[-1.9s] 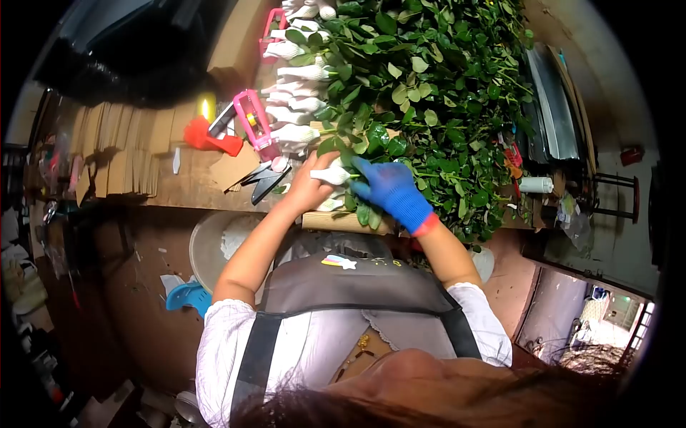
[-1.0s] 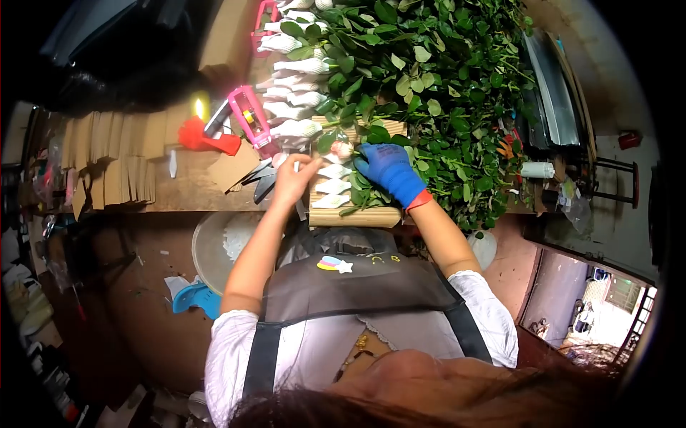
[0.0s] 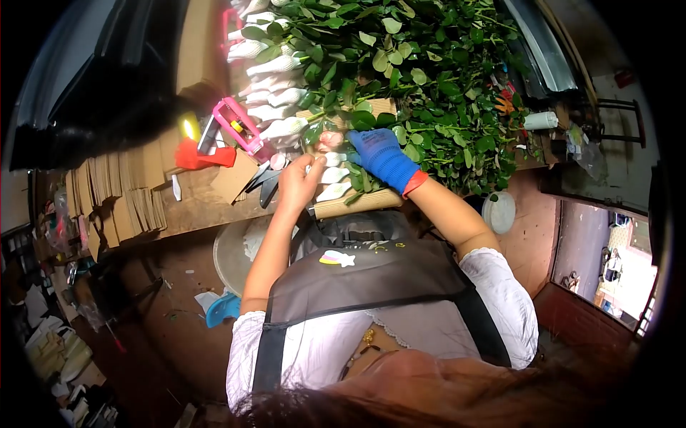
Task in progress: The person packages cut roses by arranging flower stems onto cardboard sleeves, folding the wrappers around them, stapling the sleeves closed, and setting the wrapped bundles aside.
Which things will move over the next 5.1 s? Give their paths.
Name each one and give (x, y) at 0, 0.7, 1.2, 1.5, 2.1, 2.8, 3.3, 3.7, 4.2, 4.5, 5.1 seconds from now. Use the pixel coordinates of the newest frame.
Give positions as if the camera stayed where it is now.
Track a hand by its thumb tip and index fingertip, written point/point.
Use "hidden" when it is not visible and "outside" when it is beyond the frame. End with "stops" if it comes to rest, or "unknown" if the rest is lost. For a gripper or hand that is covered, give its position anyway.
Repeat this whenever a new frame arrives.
white foam bud net: (330, 159) (302, 205) hidden hidden hidden hidden hidden hidden hidden hidden hidden
white foam bud net: (333, 175) (333, 175) (327, 174) (299, 194) (299, 224) hidden hidden hidden hidden hidden hidden
left hand: (323, 161)/(313, 172) (315, 183)/(303, 189) (311, 174)/(315, 182) (298, 198)/(294, 203) (303, 199)/(302, 208) (340, 194)/(315, 152) (339, 181)/(320, 156) (337, 181)/(323, 156) (332, 170)/(327, 160) (333, 171)/(324, 159) (331, 168)/(316, 150)
right hand: (352, 156)/(355, 144) (357, 177)/(355, 162) (360, 172)/(360, 167) (354, 186)/(355, 175) (359, 185)/(361, 181) (354, 185)/(357, 178) (350, 181)/(354, 175) (352, 165)/(354, 162) (354, 158)/(356, 148) (340, 156)/(346, 148) (342, 156)/(347, 148)

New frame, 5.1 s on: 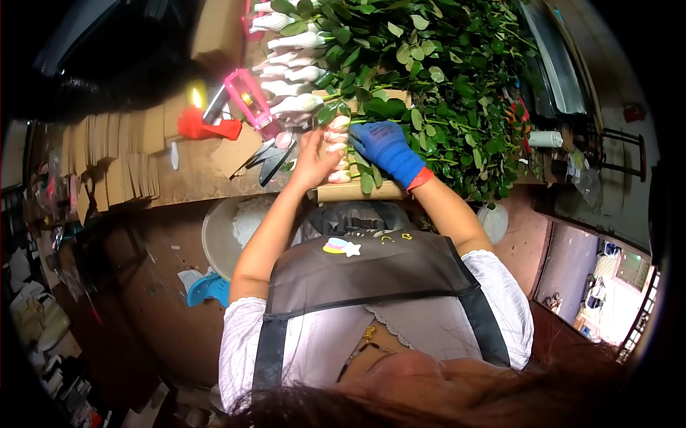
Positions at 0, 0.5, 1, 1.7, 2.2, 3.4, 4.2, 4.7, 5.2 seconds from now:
rose bundle in brown cardboard sleeve: (360, 158) (360, 158) (360, 158) (360, 158) (360, 158) (367, 176) (369, 160) (365, 148) (359, 150)
small cardboard divider: (236, 152) (236, 152) (236, 152) (236, 152) (222, 158) (353, 151) (344, 136) (338, 127) (338, 127)
left hand: (339, 152)/(325, 132) (342, 141)/(334, 130) (342, 144)/(333, 135) (342, 144)/(341, 131) (346, 144)/(333, 130) (349, 178)/(346, 131) (351, 169)/(360, 148) (342, 180)/(349, 158) (344, 180)/(350, 159)
right hand: (352, 141)/(358, 135) (352, 130)/(358, 120) (347, 130)/(353, 128) (269, 156)/(269, 152) (242, 140)/(237, 140) (383, 208)/(388, 216) (361, 141)/(363, 137) (411, 79)/(398, 62) (354, 112)/(348, 82)

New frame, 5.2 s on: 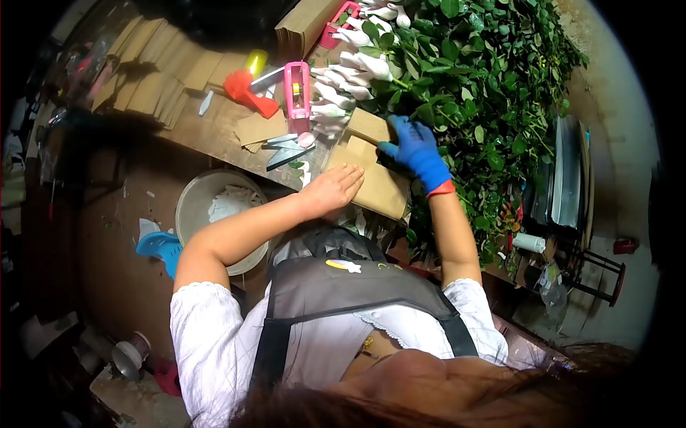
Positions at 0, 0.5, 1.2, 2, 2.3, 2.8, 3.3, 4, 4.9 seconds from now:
black stapler: (288, 156) (288, 156) (299, 153) (321, 158) (298, 160) (294, 161) hidden hidden (461, 194)
left hand: (346, 194)/(360, 178) (350, 195)/(355, 184) (287, 169)/(286, 150) (300, 174)/(304, 161) (279, 174)/(281, 158) (297, 172)/(294, 170) (313, 128)/(314, 123) (314, 132)/(322, 123) (375, 207)/(398, 168)
right hand: (382, 142)/(388, 116) (366, 176)/(366, 168) (369, 187)/(367, 162) (370, 186)/(366, 161) (371, 185)/(367, 161) (373, 185)/(368, 162) (370, 186)/(366, 162) (370, 190)/(367, 164) (422, 206)/(446, 191)

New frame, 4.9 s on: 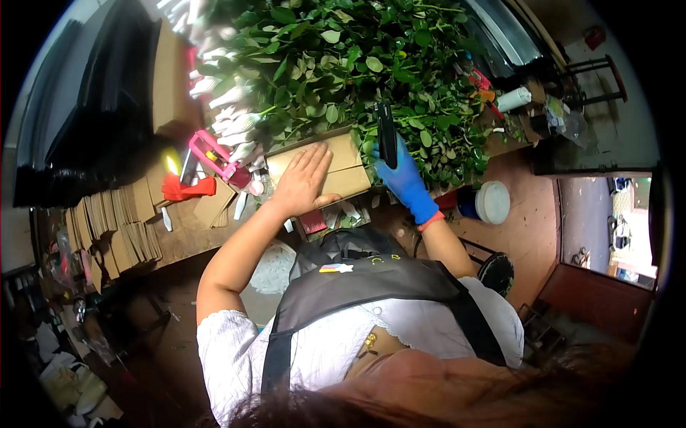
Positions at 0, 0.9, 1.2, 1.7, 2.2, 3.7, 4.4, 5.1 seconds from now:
black stapler: (386, 135) (378, 182) (245, 216) (238, 203) (214, 221) (214, 221) hidden hidden
strip of clear tape: hidden hidden hidden hidden (225, 175) (253, 217) (269, 202) (357, 164)
left hand: (338, 197)/(328, 151) (344, 211)/(322, 173) (277, 211)/(256, 195) (269, 202)/(259, 190) (223, 168)/(230, 177) (257, 217)/(264, 214) (255, 173)/(256, 171) (355, 125)/(362, 102)
right hand: (376, 162)/(386, 131) (375, 209)/(387, 171) (324, 177)/(310, 155) (353, 165)/(345, 147) (353, 192)/(351, 164) (250, 204)/(247, 205) (302, 227)/(296, 232) (365, 199)/(360, 200)

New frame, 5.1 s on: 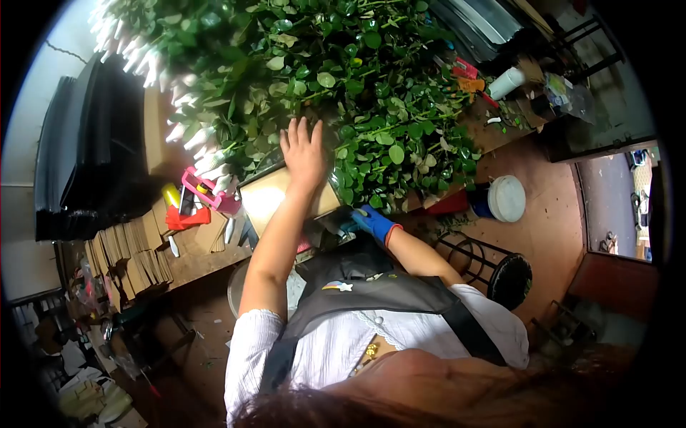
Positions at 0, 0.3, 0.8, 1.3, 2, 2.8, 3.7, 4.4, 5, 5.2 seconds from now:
rose bundle in brown cardboard sleeve: (289, 198) (290, 195) (287, 192) (303, 186) (470, 315) (438, 411) (326, 388) (317, 354) (336, 360) (338, 363)
rose bundle in black sleeve: hidden hidden hidden hidden hidden hidden (340, 352) (340, 352) (358, 358) (358, 359)
left hand: (319, 144)/(319, 121) (300, 169)/(295, 151) (242, 232)/(239, 227) (243, 188)/(270, 181) (394, 350)/(427, 316) (419, 409)/(451, 405) (345, 368)/(347, 368) (345, 337)/(347, 330) (366, 346)/(356, 341) (359, 342)/(358, 334)
right hand: (351, 215)/(347, 216) (352, 215)/(355, 210) (252, 243)/(249, 230) (257, 244)/(269, 233) (495, 354)/(503, 323) (415, 416)/(434, 417) (315, 393)/(312, 393) (312, 359)/(309, 358) (332, 363)/(330, 364) (329, 363)/(323, 364)

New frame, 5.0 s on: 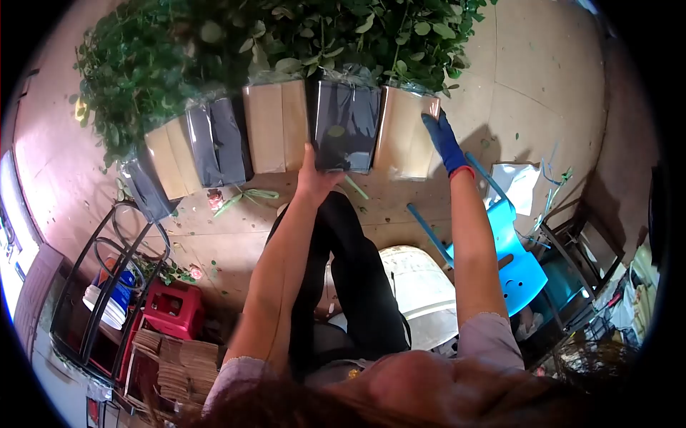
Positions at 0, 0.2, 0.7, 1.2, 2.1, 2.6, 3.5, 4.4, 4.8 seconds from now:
left hand: (307, 145)/(329, 150) (319, 193)/(313, 196) (291, 383)/(283, 373) (311, 410)/(306, 398) outside outside outside outside outside
right hand: (424, 115)/(428, 106) (428, 140)/(443, 132) (412, 359)/(408, 349) (346, 385)/(356, 359) (216, 418)/(212, 421) (213, 424)/(210, 424) outside outside outside

